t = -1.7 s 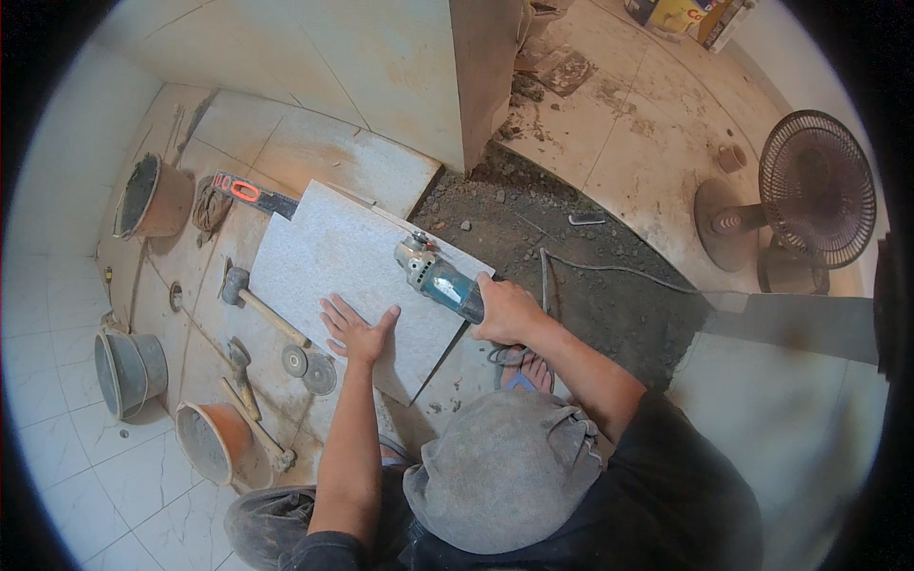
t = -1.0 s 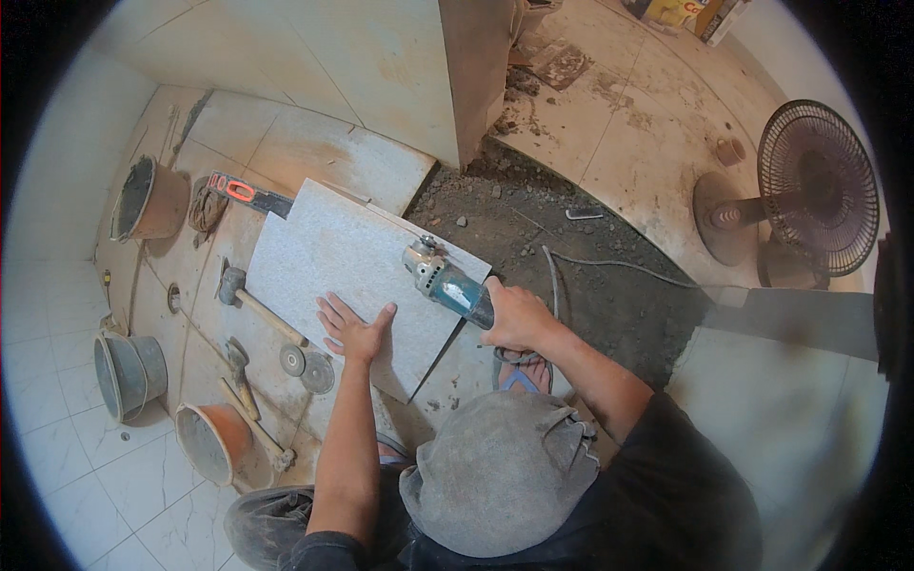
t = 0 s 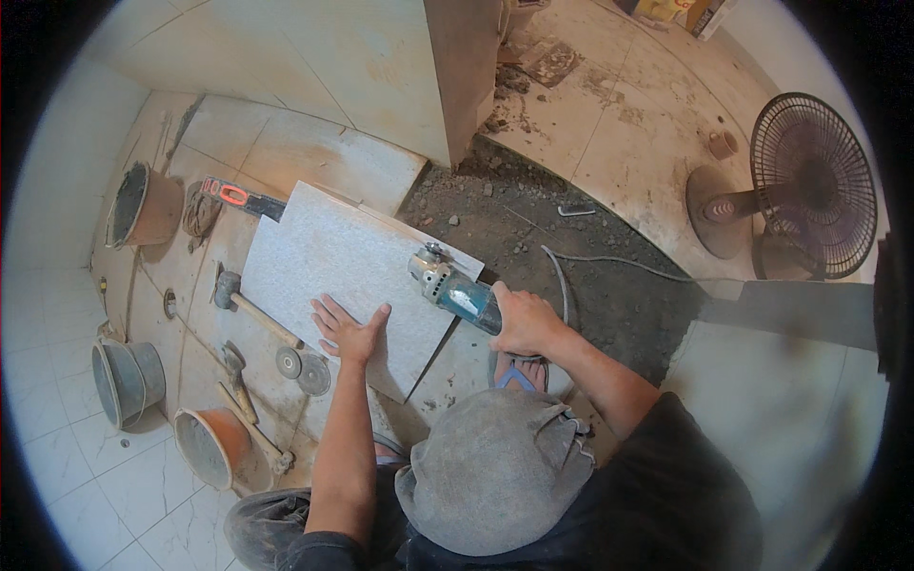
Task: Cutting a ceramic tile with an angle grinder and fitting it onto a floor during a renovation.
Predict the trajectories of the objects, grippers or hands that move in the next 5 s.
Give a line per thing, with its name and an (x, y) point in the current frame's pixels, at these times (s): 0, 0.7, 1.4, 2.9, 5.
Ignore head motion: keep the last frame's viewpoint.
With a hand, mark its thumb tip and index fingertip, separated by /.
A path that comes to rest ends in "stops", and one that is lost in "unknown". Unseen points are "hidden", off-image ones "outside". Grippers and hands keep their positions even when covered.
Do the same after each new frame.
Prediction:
teal angle grinder: (458, 291) (458, 290) (469, 295) (490, 307) (362, 237)
right hand: (500, 343)/(505, 301) (496, 342)/(503, 299) (509, 346)/(515, 304) (529, 360)/(533, 318) (398, 286)/(409, 247)

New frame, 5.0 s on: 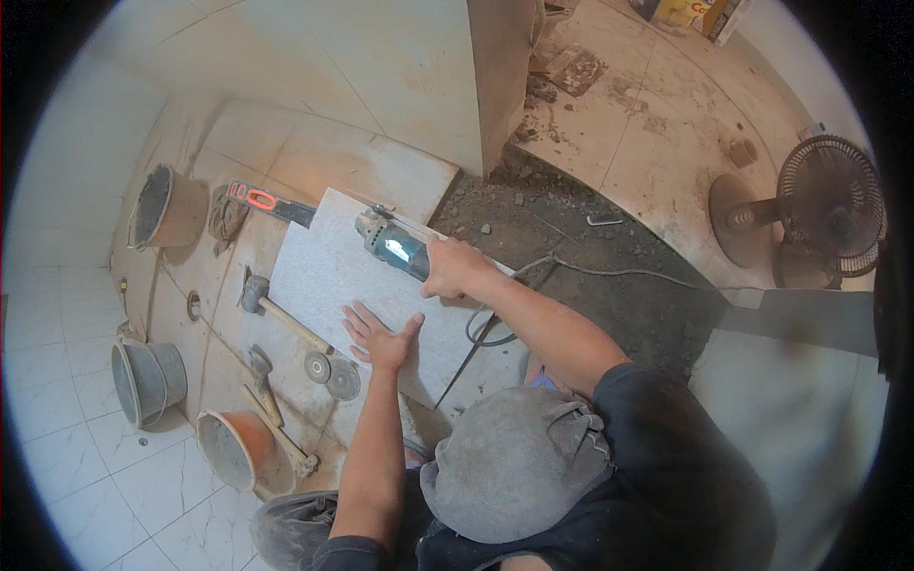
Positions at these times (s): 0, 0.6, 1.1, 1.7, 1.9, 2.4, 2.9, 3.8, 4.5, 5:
teal angle grinder: (396, 246) (409, 251) (411, 253) (423, 259) (421, 259) (433, 264) (441, 270) (453, 276) (458, 283) (465, 286)
right hand: (432, 295)/(442, 256) (447, 300)/(456, 260) (448, 301)/(458, 260) (460, 308)/(468, 265) (459, 307)/(467, 265) (473, 313)/(479, 272) (483, 321)/(490, 277) (490, 328)/(499, 285) (493, 333)/(503, 290) (500, 337)/(511, 295)

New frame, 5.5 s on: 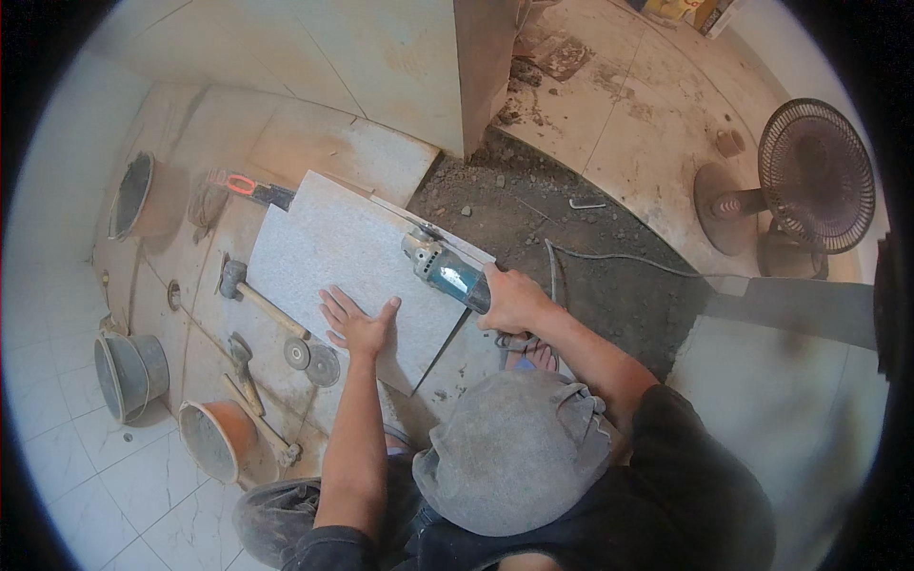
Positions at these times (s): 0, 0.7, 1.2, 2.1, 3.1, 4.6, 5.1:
teal angle grinder: (448, 273) (460, 280) (468, 283) (477, 287) (487, 296) (476, 288) (455, 276)
right hand: (486, 324)/(495, 282) (497, 332)/(505, 290) (505, 336)/(513, 294) (517, 341)/(523, 299) (525, 346)/(531, 304) (514, 342)/(520, 299) (494, 330)/(500, 287)

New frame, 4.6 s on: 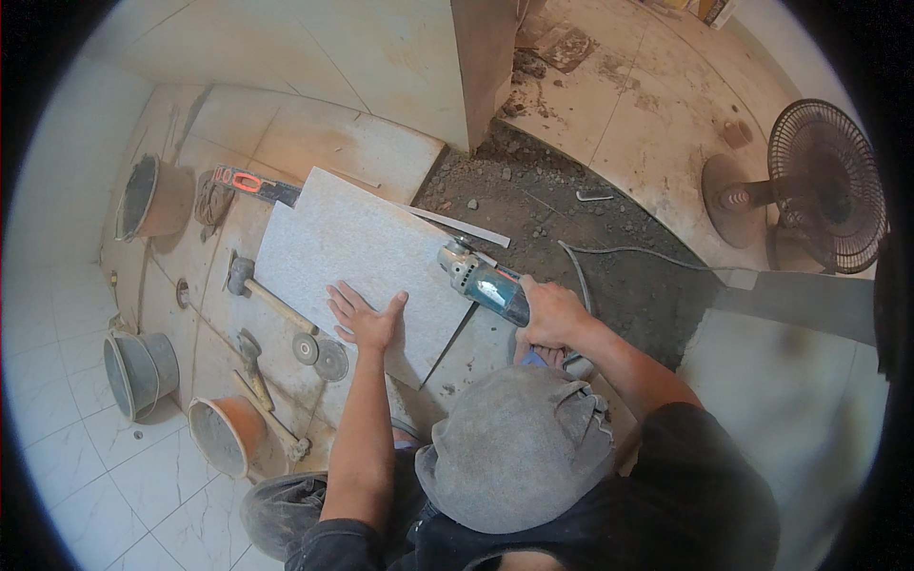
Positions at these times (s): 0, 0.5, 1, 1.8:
teal angle grinder: (486, 283) (464, 270) (451, 261) (425, 248)
right hand: (524, 337)/(530, 294) (504, 324)/(510, 281) (489, 314)/(497, 273) (465, 298)/(472, 256)

